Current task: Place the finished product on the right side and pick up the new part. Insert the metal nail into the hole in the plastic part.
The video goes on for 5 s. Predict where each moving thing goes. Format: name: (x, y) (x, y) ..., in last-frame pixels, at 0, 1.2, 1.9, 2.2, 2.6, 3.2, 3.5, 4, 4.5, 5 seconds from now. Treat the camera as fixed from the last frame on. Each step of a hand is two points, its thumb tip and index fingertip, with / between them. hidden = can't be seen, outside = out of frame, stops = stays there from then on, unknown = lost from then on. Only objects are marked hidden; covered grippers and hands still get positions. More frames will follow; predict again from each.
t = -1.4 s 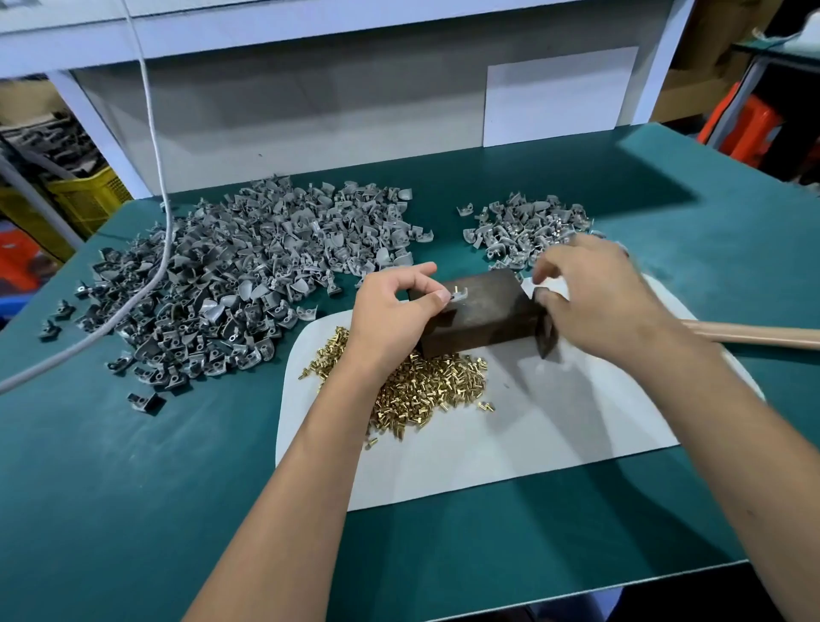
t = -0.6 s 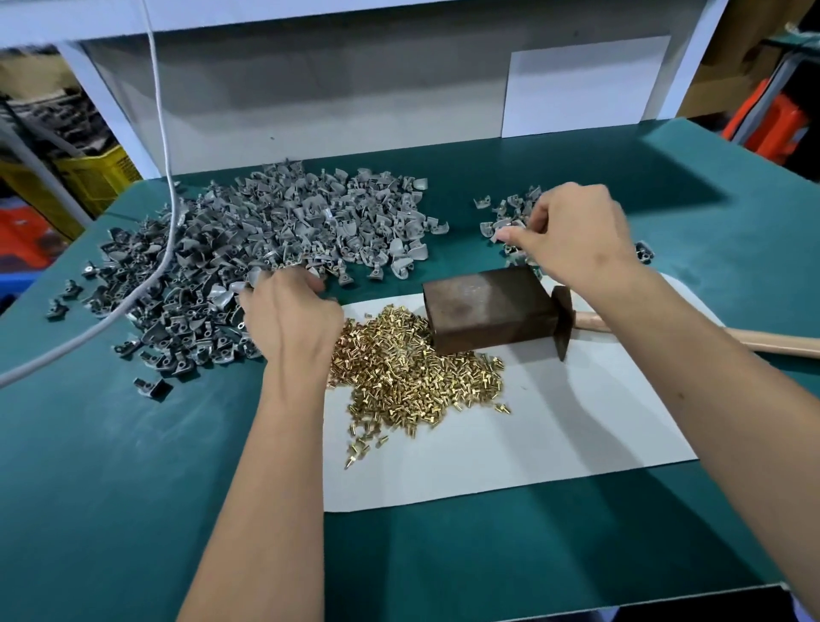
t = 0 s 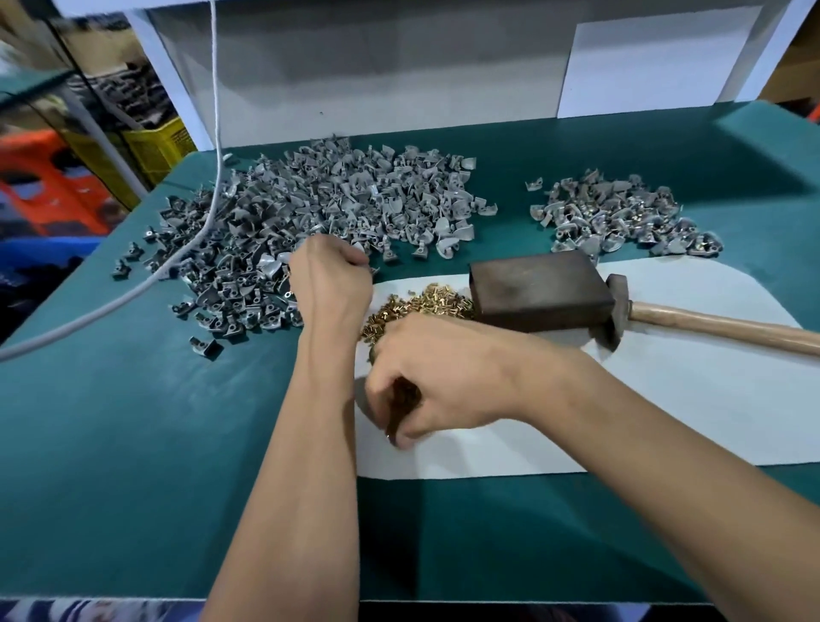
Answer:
gray plastic part: hidden (501, 256) (504, 266) (505, 272) (513, 270) (506, 262) (521, 252) (521, 244) (522, 250) (499, 245)
small brass nail: hidden (516, 247) (513, 269) (513, 275) (522, 274) (514, 261) (520, 255) (529, 247) (528, 252) (507, 244)
left hand: (346, 270)/(367, 259) (517, 276)/(503, 245) (519, 286)/(503, 244) (517, 291)/(502, 255) (528, 290)/(512, 258) (528, 276)/(498, 246) (519, 245)/(498, 234) (517, 270)/(510, 246) (521, 273)/(516, 254) (506, 267)/(500, 233)
right hand: (394, 443)/(386, 430) (524, 250)/(519, 240) (525, 268)/(522, 252) (522, 276)/(526, 241) (527, 276)/(534, 248) (526, 260)/(516, 251) (524, 247)/(524, 246) (540, 239)/(532, 239) (538, 247)/(533, 248) (537, 245)/(530, 233)

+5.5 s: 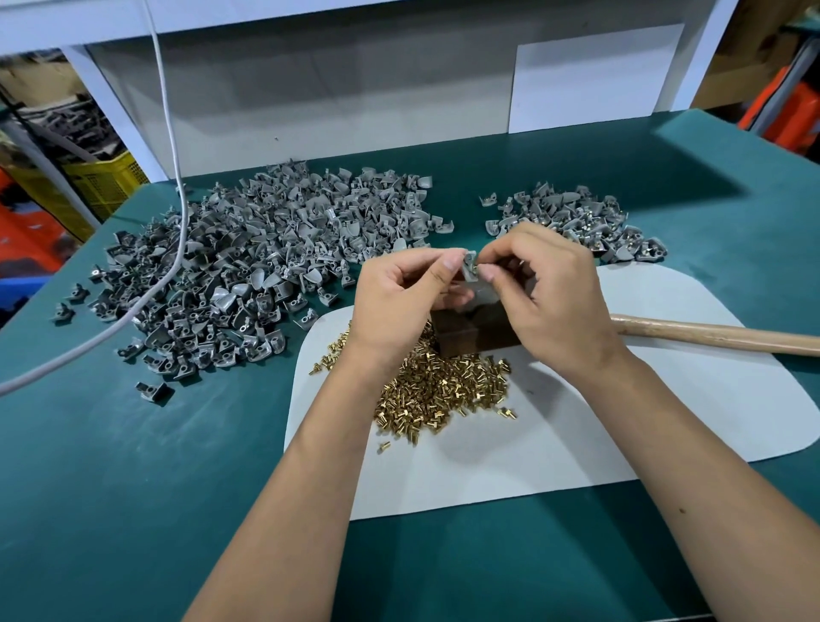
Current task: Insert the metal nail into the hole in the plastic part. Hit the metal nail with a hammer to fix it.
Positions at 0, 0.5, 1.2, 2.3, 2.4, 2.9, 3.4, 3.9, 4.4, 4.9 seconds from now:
hammer with wooden handle: (694, 333) (694, 333) (694, 333) (678, 276) (674, 326) (676, 299) (662, 344) (675, 274) (676, 323) (743, 328)
gray plastic part: (469, 265) (473, 271) (488, 295) (490, 297) (492, 297) (490, 294) (487, 301) (489, 296) (483, 301) (491, 298)
small brass nail: (474, 267) (476, 273) (489, 293) stops
left hand: (453, 260)/(464, 257) (464, 280)/(468, 257) (472, 301)/(470, 298) (476, 300)/(476, 297) (477, 301)/(477, 297) (477, 300)/(481, 295) (477, 305)/(478, 298) (477, 303)/(480, 296) (474, 305)/(477, 298) (477, 298)/(483, 297)
right hand: (486, 268)/(484, 269) (486, 274)/(486, 274) (504, 274)/(497, 276) (538, 203)/(546, 247) (500, 252)/(533, 285) (511, 228)/(543, 263) (493, 268)/(516, 292) (522, 209)/(539, 248) (502, 266)/(525, 290) (584, 301)/(588, 305)

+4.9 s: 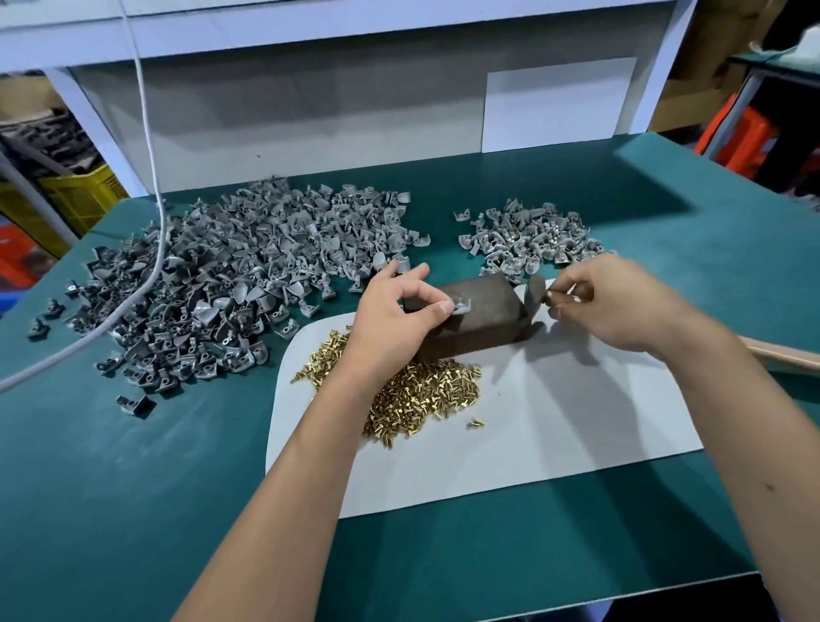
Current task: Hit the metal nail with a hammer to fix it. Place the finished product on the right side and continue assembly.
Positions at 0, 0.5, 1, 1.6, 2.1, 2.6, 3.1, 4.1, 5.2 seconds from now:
hammer with wooden handle: (679, 330) (680, 327) (642, 329) stops
gray plastic part: hidden hidden hidden hidden hidden hidden (329, 275) (417, 272) (438, 279)
left hand: (449, 307)/(454, 306) (450, 307)/(453, 307) (444, 293)/(452, 302) (326, 298)/(340, 283) (375, 305)/(394, 284) (348, 295)/(345, 292) (361, 281)/(344, 271) (413, 284)/(410, 267) (431, 290)/(433, 271)
right hand: (548, 309)/(551, 313) (562, 320)/(553, 318) (462, 302)/(452, 293) (443, 272)/(433, 271) (380, 316)/(382, 320) (375, 365)/(379, 366) (422, 310)/(425, 318) (453, 278)/(448, 271) (452, 281)/(458, 257)

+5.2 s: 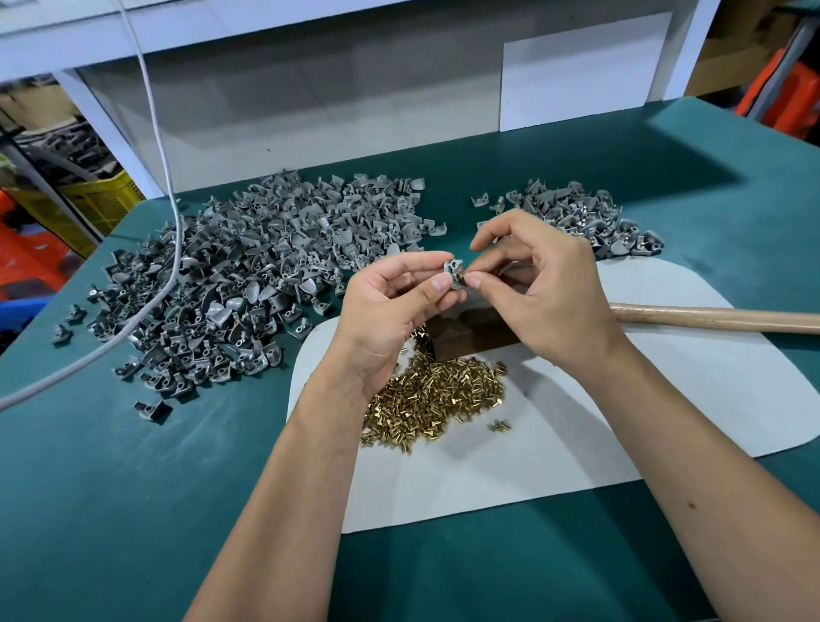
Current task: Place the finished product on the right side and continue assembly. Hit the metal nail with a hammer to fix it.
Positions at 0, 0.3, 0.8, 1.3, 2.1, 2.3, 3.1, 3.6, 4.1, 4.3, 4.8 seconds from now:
hammer with wooden handle: (689, 317) (689, 317) (689, 317) (689, 317) (689, 317) (689, 317) (689, 317) (698, 318) (704, 281) (675, 274) (635, 319)
gray plastic part: (455, 272) (455, 272) (458, 276) (449, 271) (459, 264) (461, 266) (464, 275) (471, 282) (472, 293) stops
small brass nail: (463, 274) (461, 278) (463, 282) (457, 279) (464, 266) (467, 272) (471, 278) (469, 275) (471, 287) stops
left hand: (447, 284)/(450, 264) (447, 286)/(449, 265) (455, 294)/(450, 271) (444, 288)/(442, 266) (461, 286)/(455, 257) (462, 285)/(460, 265) (470, 297)/(465, 271) (453, 279)/(456, 265) (458, 294)/(457, 277) (463, 298)/(461, 291) (460, 300)/(460, 293)
right hand: (470, 274)/(476, 248) (468, 275)/(473, 250) (472, 284)/(475, 259) (468, 280)/(466, 255) (477, 258)/(474, 262) (479, 261)/(474, 264) (480, 272)/(475, 274) (555, 287)/(575, 296) (577, 273)/(584, 281) (534, 252)/(558, 272) (484, 259)/(503, 277)

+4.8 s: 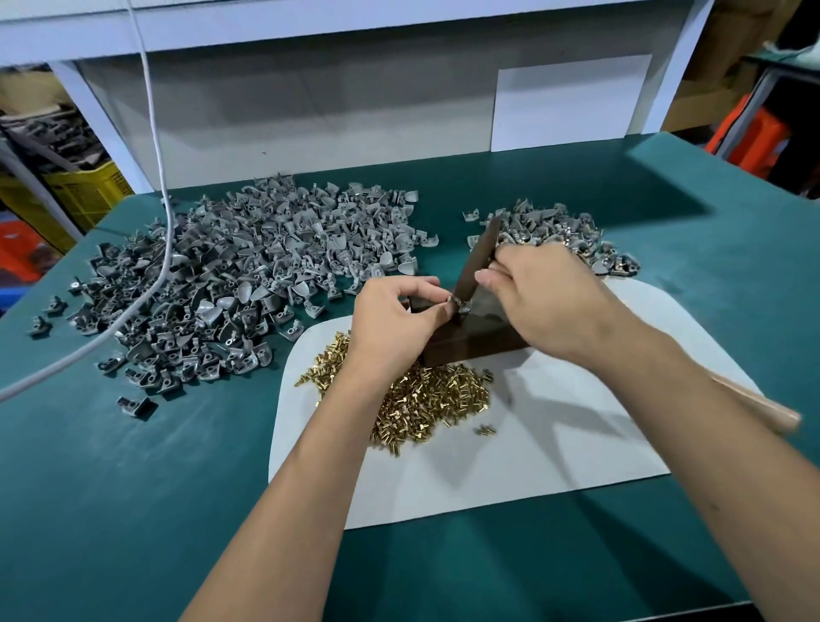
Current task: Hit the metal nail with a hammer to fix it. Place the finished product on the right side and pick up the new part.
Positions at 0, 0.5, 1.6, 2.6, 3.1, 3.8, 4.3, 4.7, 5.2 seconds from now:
hammer with wooden handle: (618, 333) (630, 302) (610, 346) (671, 304) (693, 335) (632, 338) stops
gray plastic part: (463, 307) (464, 302) (462, 303) (460, 300) (458, 288) (513, 257) hidden hidden hidden
small brass nail: (462, 299) (461, 300) hidden (460, 296) (457, 283) hidden hidden hidden hidden
left hand: (453, 308)/(454, 301) (453, 305)/(453, 299) (452, 307)/(450, 300) (451, 298)/(458, 299) (445, 289)/(450, 299) (339, 297)/(338, 281) (310, 319)/(333, 302) (310, 295)/(313, 276) (308, 258)/(326, 267)
right hand: (479, 270)/(496, 289) (487, 236)/(501, 250) (473, 267)/(486, 284) (531, 270)/(540, 276) (571, 330)/(563, 325) (502, 260)/(509, 246) (418, 322)/(413, 297) (362, 410)/(366, 389) (345, 423)/(356, 404)

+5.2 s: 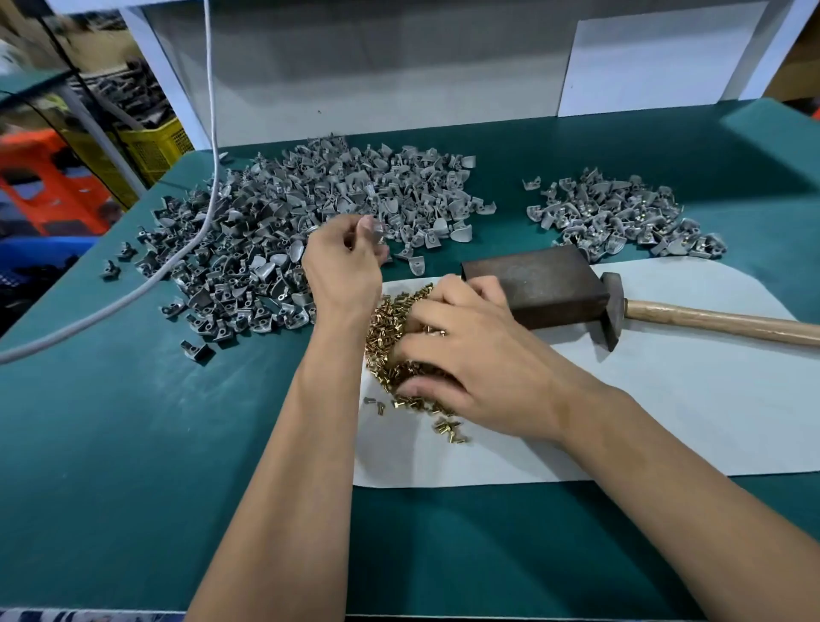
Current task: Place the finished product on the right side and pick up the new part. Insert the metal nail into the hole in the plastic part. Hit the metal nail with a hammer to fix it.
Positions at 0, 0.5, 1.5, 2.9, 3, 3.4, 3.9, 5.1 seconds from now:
hammer with wooden handle: (715, 322) (715, 322) (715, 322) (715, 322) (715, 322) (715, 322) (715, 322) (762, 317)
gray plastic part: (377, 231) (360, 224) (495, 249) (506, 252) (505, 250) (517, 238) (515, 250) (517, 275)
small brass nail: hidden hidden (504, 255) (514, 258) (513, 256) (522, 245) (521, 253) (517, 271)
left hand: (362, 219)/(379, 229) (376, 224)/(363, 218) (488, 270)/(495, 233) (500, 275)/(505, 237) (500, 272)/(504, 234) (506, 262)/(502, 222) (512, 265)/(513, 247) (508, 269)/(514, 258)
right hand: (394, 386)/(404, 368) (377, 377)/(387, 382) (513, 254)/(517, 225) (522, 260)/(529, 239) (520, 254)/(524, 237) (536, 238)/(533, 238) (535, 247)/(532, 247) (631, 300)/(637, 296)

